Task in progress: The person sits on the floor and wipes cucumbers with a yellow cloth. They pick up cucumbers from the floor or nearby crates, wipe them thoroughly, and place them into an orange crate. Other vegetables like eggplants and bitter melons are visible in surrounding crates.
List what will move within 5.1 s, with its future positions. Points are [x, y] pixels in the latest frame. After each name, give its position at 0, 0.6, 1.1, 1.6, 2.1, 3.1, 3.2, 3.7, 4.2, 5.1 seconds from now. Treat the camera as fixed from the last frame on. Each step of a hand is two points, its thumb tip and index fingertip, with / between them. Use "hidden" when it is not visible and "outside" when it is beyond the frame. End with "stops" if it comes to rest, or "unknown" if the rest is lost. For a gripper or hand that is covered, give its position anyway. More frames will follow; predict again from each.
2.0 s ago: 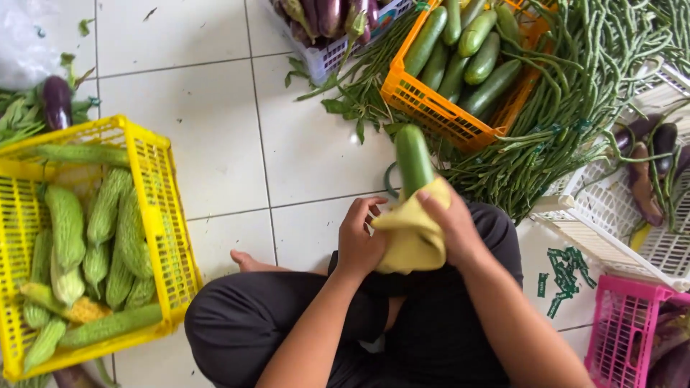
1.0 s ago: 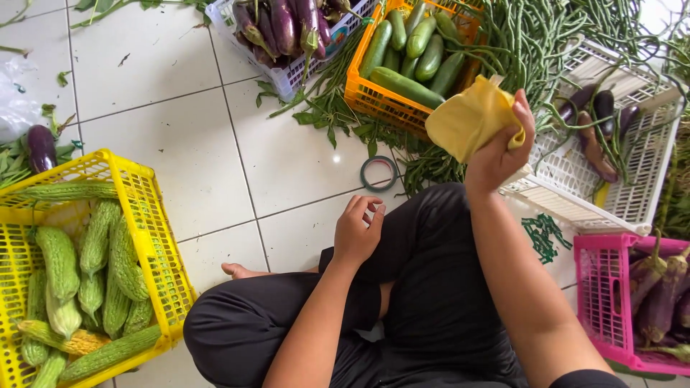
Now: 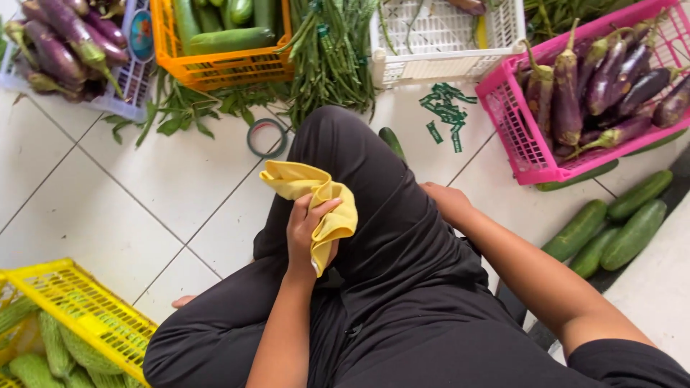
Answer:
yellow cloth: [316, 205] [322, 204] [300, 206] [288, 204] [387, 159] [499, 196] [502, 186] [481, 160] [378, 150] [177, 196]
dark green cucumber: [392, 147] [398, 147] [307, 56] outside outside stops
large green cucumber: [575, 231] [575, 231] [575, 231] [575, 231] [575, 231] [563, 230] [555, 233] [538, 193] [329, 218] [80, 257]
left hand: [346, 217]/[342, 203] [350, 216]/[347, 203] [329, 220]/[321, 203] [311, 226]/[304, 204] [421, 181]/[421, 164] [481, 214]/[505, 189] [484, 208]/[505, 180] [512, 179]/[487, 157] [381, 179]/[347, 141] [198, 208]/[191, 194]
right hand: [414, 213]/[415, 192] [391, 172]/[409, 161] [309, 93]/[306, 64] [211, 74]/[204, 47] [409, 119]/[406, 108] [543, 215]/[577, 209] [532, 218]/[563, 211] [529, 165]/[523, 161] [389, 158]/[386, 121] [184, 158]/[178, 149]

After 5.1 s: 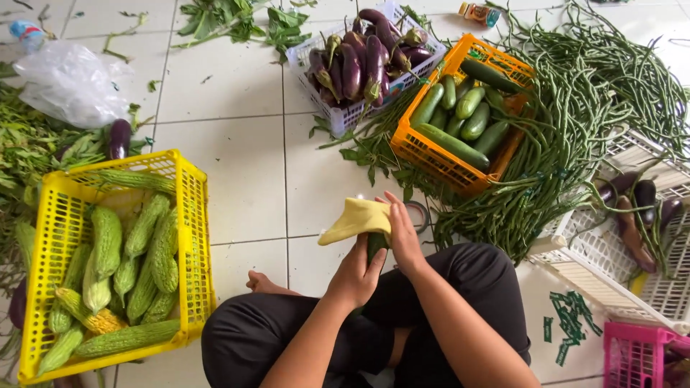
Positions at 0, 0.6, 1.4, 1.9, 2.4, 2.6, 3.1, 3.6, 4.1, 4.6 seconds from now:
yellow cloth: [358, 219] [355, 206] [371, 198] [342, 219] [356, 212] [335, 226] [357, 205] [357, 228] [429, 206] [434, 198]
large green cucumber: [376, 242] [370, 258] [363, 262] [350, 248] [367, 257] [335, 239] [358, 258] [324, 223] [375, 236] [392, 237]
left hand: [384, 248]/[372, 228] [355, 221]/[348, 207] [361, 210]/[359, 210] [349, 217]/[352, 217] [346, 213]/[355, 204] [319, 209]/[324, 207] [367, 215]/[356, 211] [312, 215]/[310, 205] [368, 236]/[355, 249] [394, 263]/[381, 237]
right hand: [395, 206]/[386, 193] [374, 228]/[379, 196] [394, 206]/[401, 183] [352, 234]/[362, 201] [371, 221]/[373, 200] [343, 240]/[352, 210] [369, 226]/[373, 203] [351, 242]/[358, 225] [424, 203]/[427, 204] [447, 199]/[443, 192]

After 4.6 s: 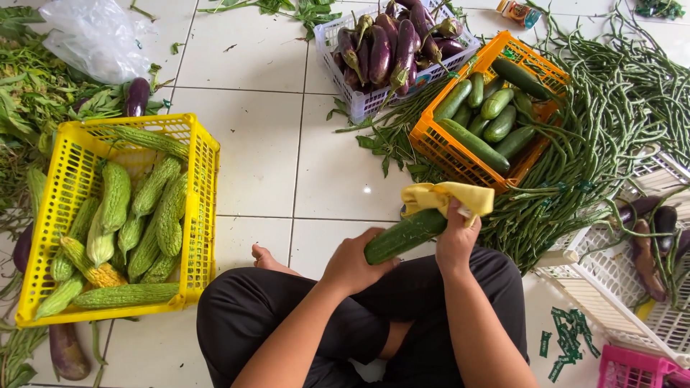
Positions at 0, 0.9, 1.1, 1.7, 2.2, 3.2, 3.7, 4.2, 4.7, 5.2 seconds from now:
yellow cloth: [447, 200] [358, 222] [380, 213] [406, 199] [426, 198] [452, 199] [426, 198] [439, 200] [438, 197] [440, 203]
large green cucumber: [408, 235] [377, 197] [391, 198] [366, 220] [411, 228] [414, 238] [394, 230] [412, 236] stops
left hand: [399, 262]/[387, 234] [400, 253]/[391, 226] [405, 260]/[392, 227] [378, 226]/[356, 196] [407, 250]/[400, 216] [406, 272]/[400, 265] [395, 254]/[377, 247] [406, 266]/[397, 259] stops
right hand: [461, 203]/[457, 195] [365, 238]/[366, 197] [380, 220]/[399, 184] [398, 205]/[393, 213] [428, 198]/[411, 200] [475, 196]/[459, 189] [418, 201]/[419, 199] [463, 192]/[448, 188] [458, 194]/[450, 188] [459, 201]/[448, 189]

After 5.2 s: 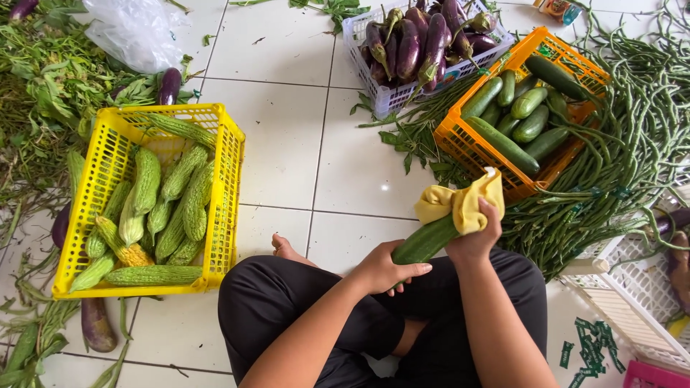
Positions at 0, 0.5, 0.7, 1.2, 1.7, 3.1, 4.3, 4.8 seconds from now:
yellow cloth: [464, 204] [418, 201] [407, 201] [452, 206] [442, 208] [426, 203] [445, 188] [432, 203]
large green cucumber: [430, 238] [388, 225] [386, 222] [421, 244] [420, 241] [416, 230] [414, 232] [418, 240]
left hand: [426, 267]/[415, 263] [408, 255]/[381, 238] [403, 256]/[376, 233] [413, 285]/[400, 260] [416, 280]/[395, 255] [425, 242]/[417, 214] [419, 260]/[401, 239] [427, 265]/[409, 261]
right hand: [483, 203]/[473, 191] [402, 216]/[398, 216] [402, 216]/[395, 208] [489, 199]/[468, 197] [456, 199]/[449, 198] [433, 209]/[418, 207] [453, 194]/[445, 189] [453, 186]/[447, 188]

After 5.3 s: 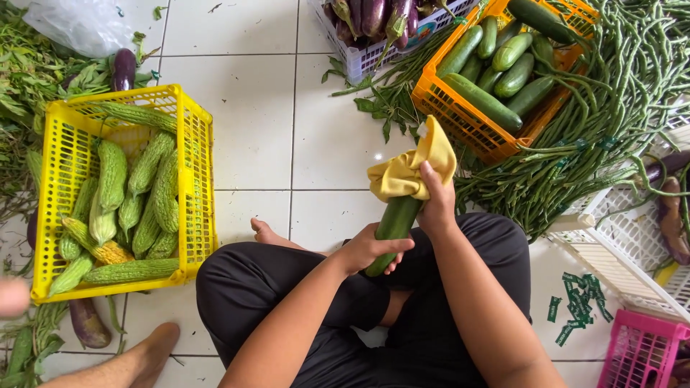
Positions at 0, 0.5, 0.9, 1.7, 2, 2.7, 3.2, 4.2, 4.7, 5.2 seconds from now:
yellow cloth: [415, 167] [422, 187] [384, 172] [421, 164] [426, 181] [426, 169] [418, 172] [411, 159] [353, 199] [391, 197]
large green cucumber: [396, 224] [393, 235] [380, 222] [407, 208] [403, 225] [400, 208] [399, 213] [389, 205] [307, 161] [332, 194]
left hand: [410, 244]/[403, 246] [406, 262]/[400, 254] [390, 213]/[391, 218] [414, 230]/[396, 229] [405, 256]/[388, 230] [406, 241]/[391, 223] [405, 245]/[387, 229] [390, 213]/[385, 193] [279, 193]/[301, 156] [323, 184]/[304, 166]
right hand: [424, 161]/[425, 158] [431, 167]/[436, 162] [390, 177]/[387, 164] [441, 157]/[435, 156] [447, 170]/[437, 160] [444, 165]/[436, 162] [425, 166]/[432, 159] [406, 169]/[407, 159] [344, 225]/[336, 219] [367, 222]/[379, 192]

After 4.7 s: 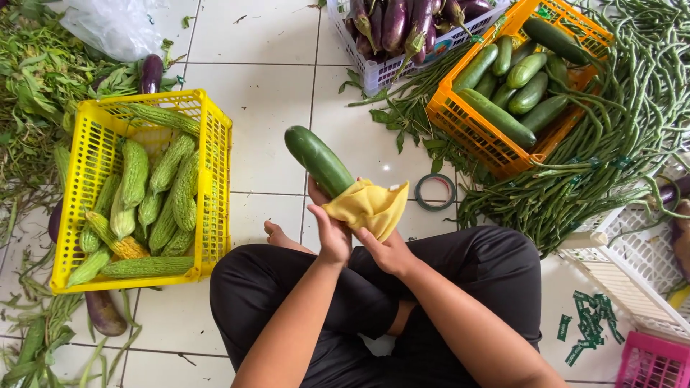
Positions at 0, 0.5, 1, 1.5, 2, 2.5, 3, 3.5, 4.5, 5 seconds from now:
yellow cloth: [369, 207] [408, 206] [468, 184] [450, 180] [452, 177] [431, 176] [404, 190] [411, 186] [520, 126] [507, 114]
large green cucumber: [326, 168] [350, 201] [407, 213] [412, 210] [414, 208] [394, 205] [382, 218] [388, 208] [506, 94] [489, 71]
left hand: [299, 198]/[320, 163] [342, 191]/[324, 173] [404, 232]/[380, 221] [400, 236]/[380, 217] [404, 233]/[385, 215] [402, 222]/[387, 211] [395, 226]/[379, 205] [388, 231]/[374, 206] [409, 220]/[399, 211] [410, 222]/[402, 218]
right hand: [360, 232]/[351, 226] [383, 229]/[396, 200] [445, 185]/[459, 180] [446, 175]/[449, 179] [451, 173]/[454, 177] [407, 194]/[441, 169] [381, 208]/[392, 187] [403, 190]/[401, 186] [503, 115]/[513, 122] [490, 129]/[509, 118]

